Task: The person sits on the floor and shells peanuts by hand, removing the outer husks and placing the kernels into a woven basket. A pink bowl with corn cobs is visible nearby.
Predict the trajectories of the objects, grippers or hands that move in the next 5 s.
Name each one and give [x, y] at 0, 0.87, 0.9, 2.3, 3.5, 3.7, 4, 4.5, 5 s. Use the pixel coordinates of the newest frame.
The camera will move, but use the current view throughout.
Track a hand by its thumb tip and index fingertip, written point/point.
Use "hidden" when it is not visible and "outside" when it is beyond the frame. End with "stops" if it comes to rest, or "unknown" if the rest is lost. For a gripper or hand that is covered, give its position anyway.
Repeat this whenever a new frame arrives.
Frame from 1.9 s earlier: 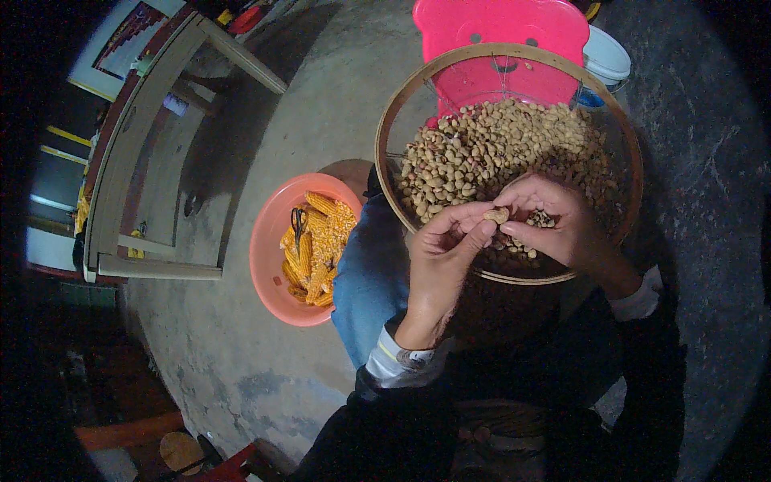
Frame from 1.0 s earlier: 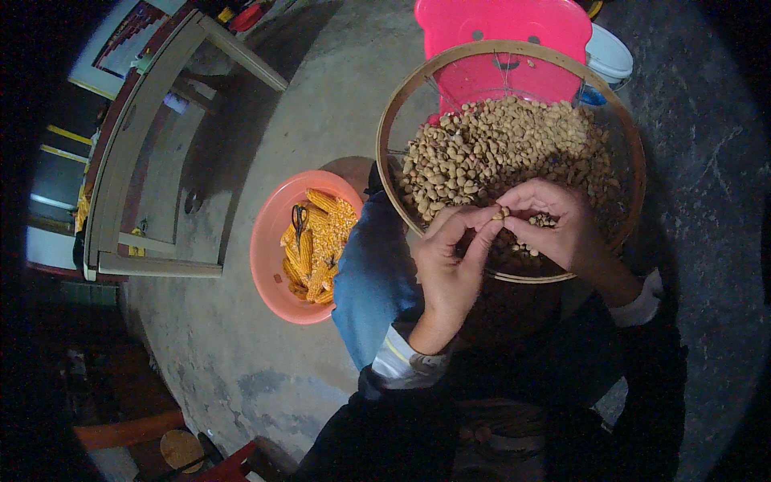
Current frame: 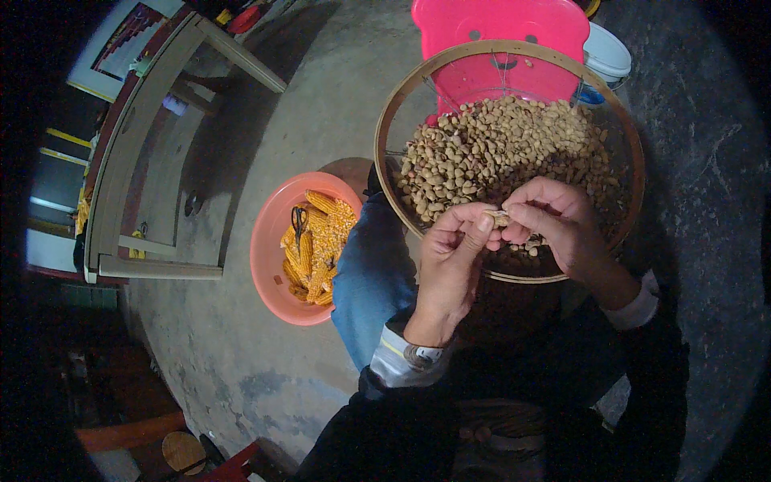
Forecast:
left hand: [483, 219]/[491, 211] [487, 216]/[488, 202] [487, 217]/[488, 203] [454, 204]/[459, 189] [504, 224]/[503, 204] [500, 218]/[503, 202] [496, 218]/[503, 206] [500, 220]/[501, 199] [498, 217]/[501, 197]
right hand: [515, 208]/[510, 211] [516, 206]/[508, 203] [517, 205]/[508, 203] [668, 138]/[671, 132] [520, 221]/[514, 202] [519, 226]/[513, 206] [517, 222]/[513, 204] [517, 217]/[515, 215] [512, 222]/[504, 203]

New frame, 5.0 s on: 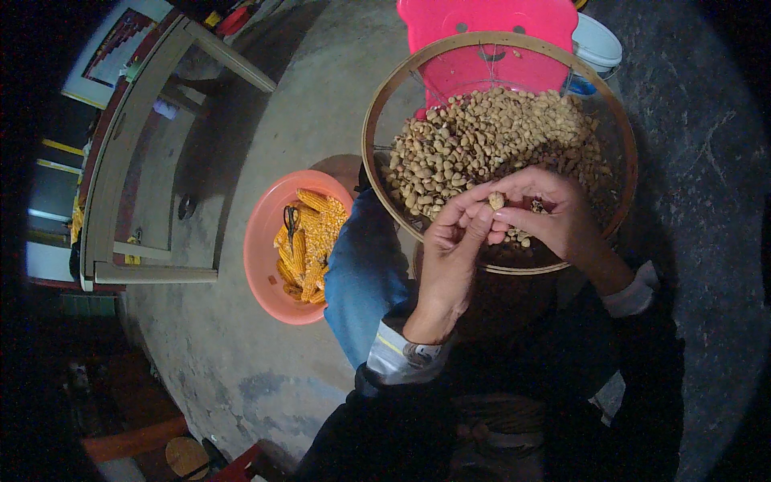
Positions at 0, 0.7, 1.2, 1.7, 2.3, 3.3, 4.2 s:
peanut pod: [496, 200] [495, 210] [490, 200] [491, 208] [492, 218] hidden hidden
left hand: [488, 208]/[491, 188] [488, 211]/[496, 204] [465, 199]/[486, 191] [450, 202]/[472, 199] [471, 204]/[487, 214] [399, 195]/[412, 184] [495, 216]/[490, 194]
right hand: [502, 213]/[494, 193] [500, 222]/[494, 209] [505, 209]/[496, 194] [501, 234]/[490, 216] [500, 230]/[497, 212] [554, 214]/[554, 208] [512, 212]/[517, 201]

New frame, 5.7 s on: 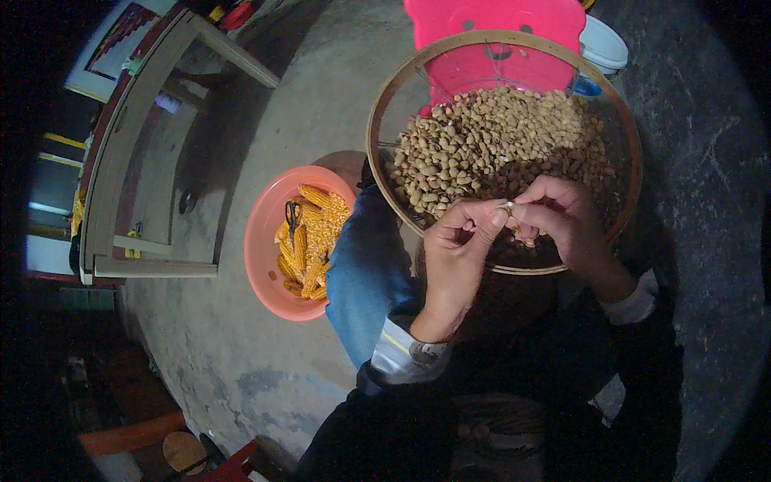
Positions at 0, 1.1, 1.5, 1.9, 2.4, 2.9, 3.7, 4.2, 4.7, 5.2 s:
left hand: [502, 215]/[504, 209] [495, 208]/[499, 193] [504, 209]/[499, 189] [508, 215]/[503, 202] [501, 214]/[501, 196] [503, 213]/[501, 191] [428, 190]/[451, 190] [433, 188]/[458, 190] [483, 201]/[496, 198] [507, 218]/[508, 204]
right hand: [519, 207]/[518, 212] [518, 206]/[519, 205] [519, 208]/[518, 198] [515, 217]/[513, 205] [522, 211]/[517, 198] [521, 204]/[519, 195] [634, 156]/[635, 144] [536, 248]/[528, 241] [523, 217]/[526, 205] [518, 220]/[523, 203]

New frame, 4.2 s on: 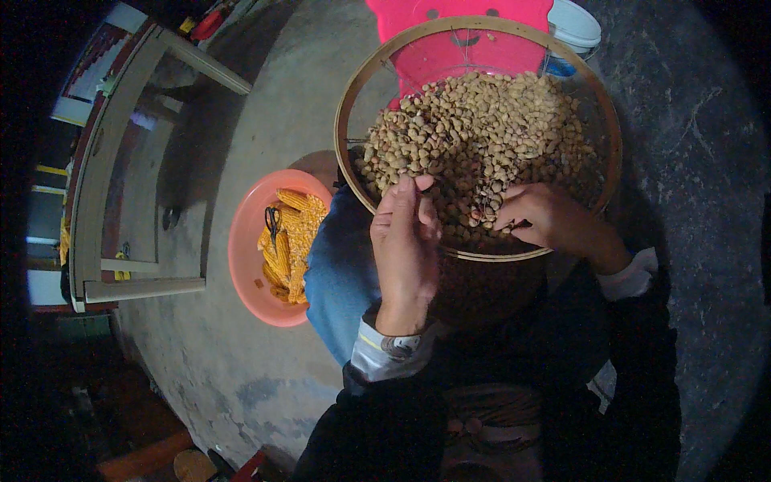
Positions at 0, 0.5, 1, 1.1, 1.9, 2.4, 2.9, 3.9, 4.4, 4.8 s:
left hand: [401, 181]/[427, 181] [454, 190]/[468, 186] [481, 206]/[481, 191] [477, 202]/[478, 188] [468, 193]/[486, 202] [500, 212]/[493, 181] [480, 198]/[489, 187] [438, 185]/[467, 183] [476, 197]/[471, 174] [439, 191]/[448, 170]
right hand: [516, 234]/[507, 226] [498, 203]/[501, 190] [493, 206]/[496, 189] [491, 207]/[490, 186] [494, 208]/[490, 188] [497, 207]/[497, 197] [487, 219]/[491, 207] [495, 216]/[487, 198] [487, 216]/[481, 199] [594, 111]/[598, 95]

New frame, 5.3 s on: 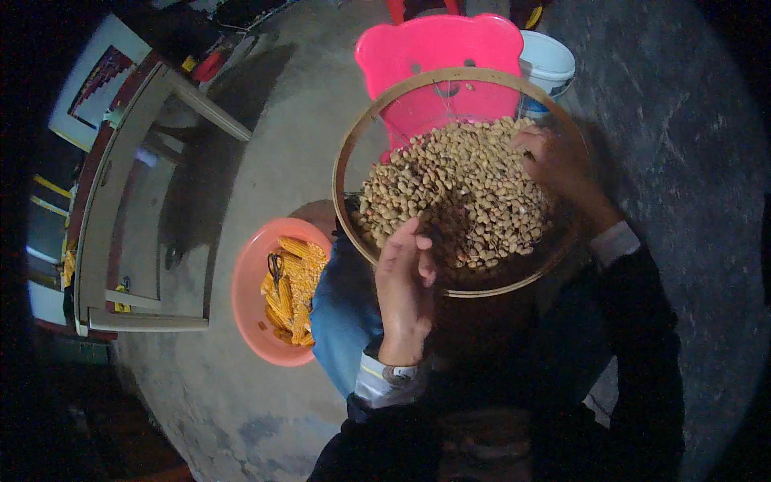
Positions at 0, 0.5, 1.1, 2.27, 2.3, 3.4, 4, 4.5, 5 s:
peanut pod: hidden hidden hidden hidden hidden [456, 209] [450, 203] [440, 222] [438, 222]
left hand: [408, 237]/[414, 222] [409, 239]/[415, 223] [390, 235]/[400, 219] [369, 236]/[377, 220] [369, 236]/[378, 220] [362, 240]/[369, 223] [403, 231]/[410, 216] [429, 231]/[439, 218] [429, 232]/[434, 222]
right hand: [528, 154]/[517, 142] [513, 159]/[487, 141] [514, 228]/[484, 208] [530, 247]/[529, 235] [532, 240]/[532, 229] [465, 217]/[458, 210] [456, 212]/[438, 182] [449, 233]/[427, 197] [448, 230]/[438, 209]

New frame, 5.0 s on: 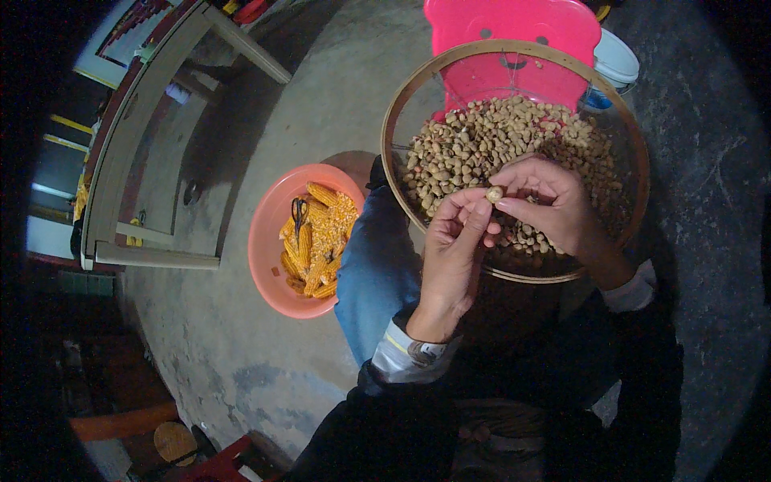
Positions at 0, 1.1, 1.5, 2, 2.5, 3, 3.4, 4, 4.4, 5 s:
peanut pod: [494, 194] [491, 191] [492, 193] [497, 193] [497, 202] [499, 208] [501, 205] [499, 212] [496, 203] [499, 209]
left hand: [483, 203]/[489, 193] [480, 202]/[483, 191] [486, 213]/[476, 194] [487, 208]/[487, 192] [476, 201]/[495, 202] [480, 197]/[503, 201] [481, 205]/[494, 185] [514, 222]/[501, 185] [482, 204]/[499, 184] [517, 222]/[502, 182]
right hand: [504, 205]/[496, 180] [502, 202]/[491, 181] [501, 206]/[492, 184] [507, 206]/[497, 185] [504, 215]/[497, 191] [502, 221]/[496, 199] [507, 219]/[500, 202] [507, 222]/[503, 211] [501, 215]/[494, 197] [508, 221]/[500, 201]

